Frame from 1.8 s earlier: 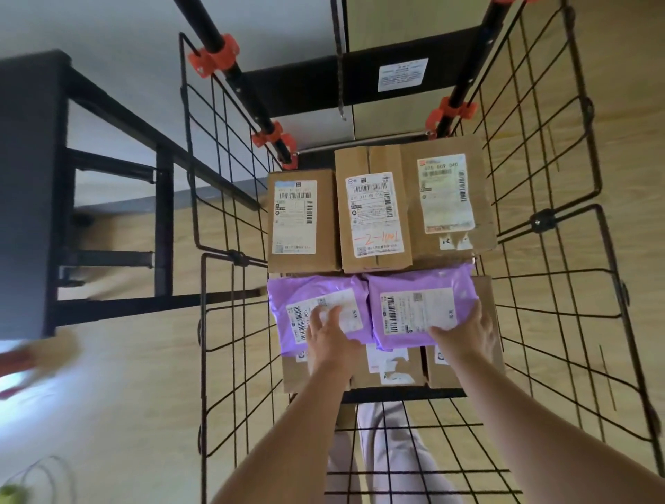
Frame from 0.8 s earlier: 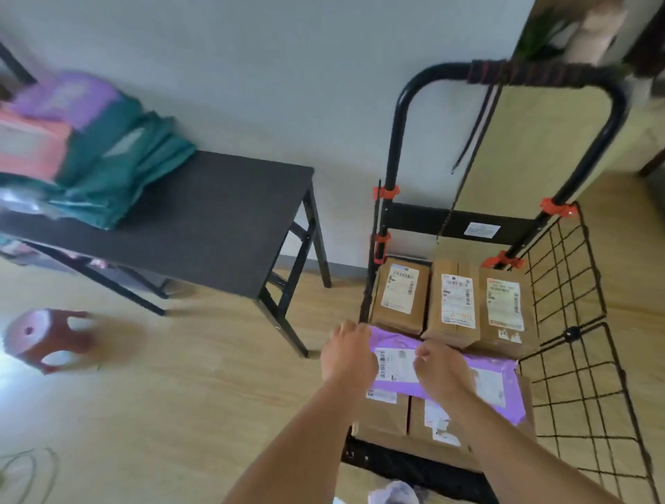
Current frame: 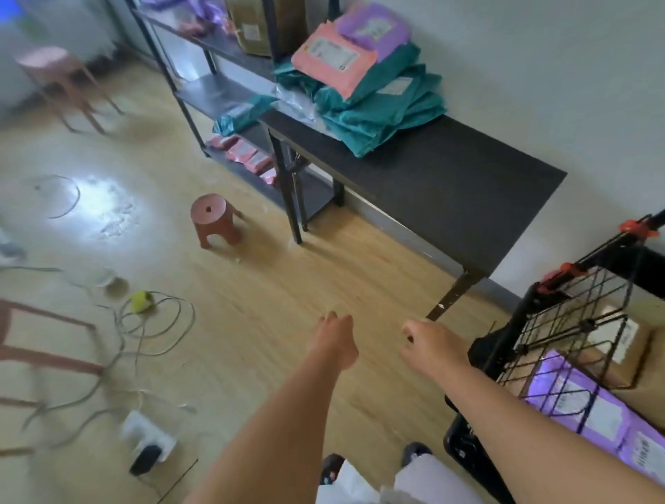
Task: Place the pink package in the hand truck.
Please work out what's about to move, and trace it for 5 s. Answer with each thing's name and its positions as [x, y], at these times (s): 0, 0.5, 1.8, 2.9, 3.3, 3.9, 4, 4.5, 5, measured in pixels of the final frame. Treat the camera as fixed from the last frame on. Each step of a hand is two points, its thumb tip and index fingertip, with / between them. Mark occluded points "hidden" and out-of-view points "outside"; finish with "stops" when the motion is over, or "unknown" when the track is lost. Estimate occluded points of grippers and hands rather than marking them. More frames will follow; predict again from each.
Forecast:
pink mailer package: [332, 58] [332, 58] [339, 65] [349, 87] [375, 127] [418, 242] [428, 257] [524, 344] outside
left hand: [342, 342]/[348, 321] [313, 270]/[315, 256] [305, 48]/[308, 37] [329, 48]/[316, 64] [376, 79]/[358, 95] [446, 187]/[427, 196] [465, 201]/[451, 208] [530, 322]/[522, 309] [651, 416]/[652, 411]
right hand: [402, 339]/[402, 328] [381, 257]/[368, 252] [361, 67]/[370, 68] [376, 66]/[399, 74] [393, 91]/[400, 96] [445, 215]/[446, 229] [461, 236]/[455, 244] [573, 367]/[568, 367] outside

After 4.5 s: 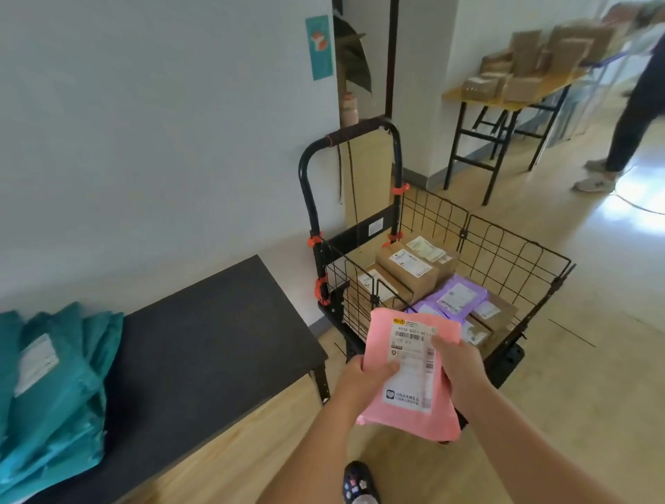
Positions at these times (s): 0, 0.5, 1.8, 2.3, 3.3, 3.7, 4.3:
pink mailer package: [412, 371] [477, 308] [465, 341] [462, 347] [462, 352] [462, 352] hidden
left hand: [397, 360]/[379, 357] [454, 310]/[447, 305] [444, 337]/[437, 332] [439, 353]/[431, 340] [435, 314]/[427, 300] [401, 339]/[385, 321] outside
right hand: [431, 344]/[429, 347] [500, 304]/[496, 310] [467, 329]/[468, 333] [467, 337]/[473, 339] [452, 293]/[446, 295] [419, 298]/[416, 301] [320, 467]/[316, 465]

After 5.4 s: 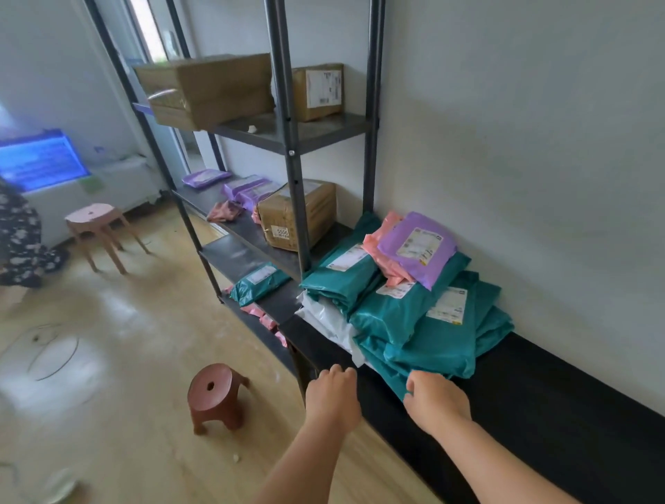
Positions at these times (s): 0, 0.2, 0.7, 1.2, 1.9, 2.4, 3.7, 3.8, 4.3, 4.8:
purple mailer package: [418, 246] [418, 246] [418, 246] [423, 254] [450, 253] [527, 347] hidden hidden hidden hidden
left hand: [346, 389]/[353, 373] [358, 324]/[363, 327] [388, 238]/[390, 238] [398, 241]/[398, 231] [419, 231]/[429, 217] [481, 297]/[498, 288] unknown
right hand: [409, 386]/[408, 387] [423, 342]/[416, 351] [440, 260]/[440, 266] [426, 254]/[446, 258] [454, 251]/[461, 260] [523, 326]/[533, 335] unknown

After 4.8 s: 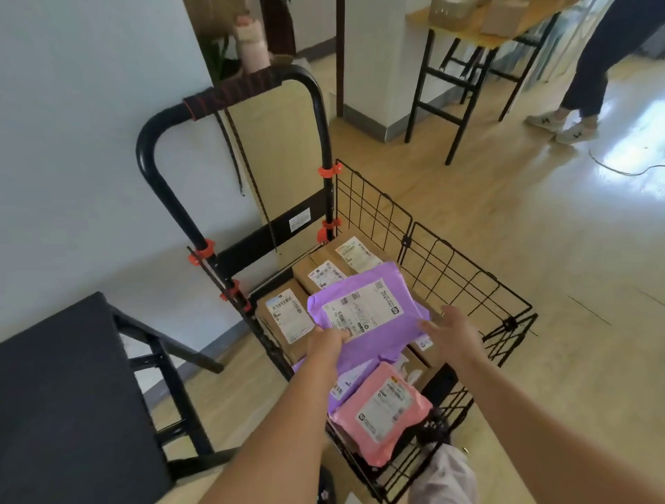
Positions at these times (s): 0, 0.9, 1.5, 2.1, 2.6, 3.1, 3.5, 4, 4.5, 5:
purple mailer package: [367, 314] [427, 349] [425, 356] [426, 351] [423, 356] stops
left hand: [343, 340]/[334, 337] [412, 376]/[408, 376] [400, 380]/[396, 384] [406, 379]/[398, 381] [384, 402]/[368, 388] outside/[281, 478] outside outside outside outside
right hand: [419, 317]/[438, 303] [445, 327]/[437, 327] [440, 335]/[439, 323] [433, 350]/[430, 349] [412, 345]/[407, 347] [345, 416]/[347, 425] outside outside outside outside

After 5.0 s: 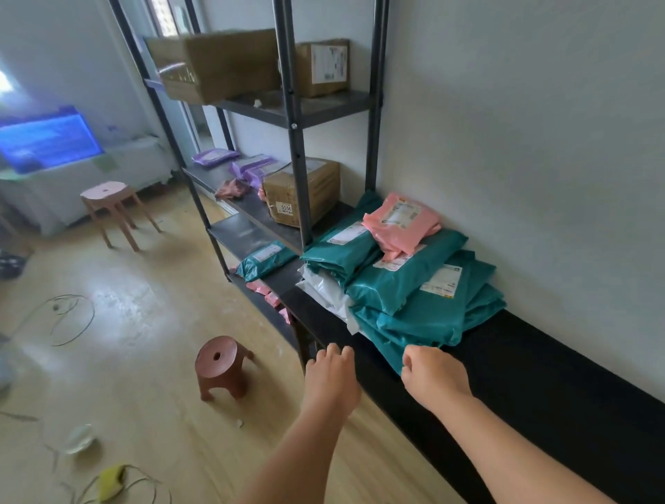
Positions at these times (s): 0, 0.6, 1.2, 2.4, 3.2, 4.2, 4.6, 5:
pink mailer package: [401, 220] [401, 220] [400, 218] [467, 257] outside outside hidden outside
left hand: [347, 374]/[351, 353] [354, 246]/[361, 233] [388, 218]/[377, 210] [438, 249]/[439, 227] outside/[602, 478] outside outside outside
right hand: [407, 360]/[407, 364] [397, 252]/[408, 242] [398, 229]/[417, 233] [449, 260]/[461, 263] outside unknown

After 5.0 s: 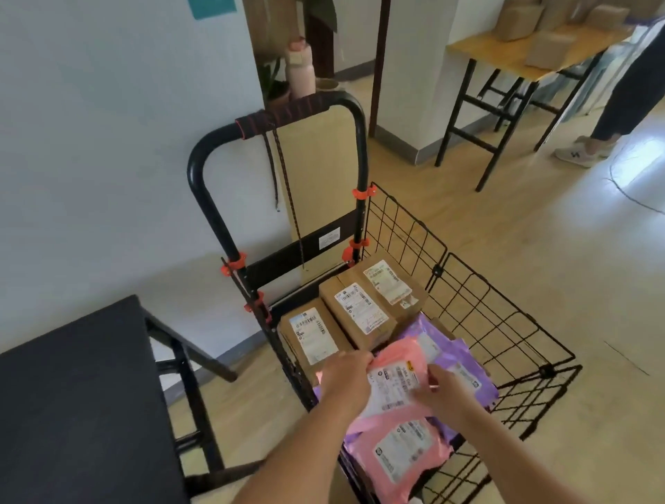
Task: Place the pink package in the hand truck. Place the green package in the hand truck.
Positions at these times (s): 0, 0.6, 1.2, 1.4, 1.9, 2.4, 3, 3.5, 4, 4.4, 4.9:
pink mailer package: [387, 387] [368, 387] [361, 393] [362, 393] [353, 385] [353, 385] [353, 385] hidden hidden hidden hidden
left hand: [359, 366]/[371, 364] [354, 394]/[346, 377] [360, 426]/[349, 392] [363, 429]/[351, 394] [347, 403]/[335, 364] outside outside outside outside outside outside
right hand: [412, 395]/[417, 387] [398, 384]/[398, 386] [392, 377]/[394, 381] [390, 374]/[389, 375] [371, 364]/[369, 367] [275, 478]/[266, 483] outside outside outside outside outside

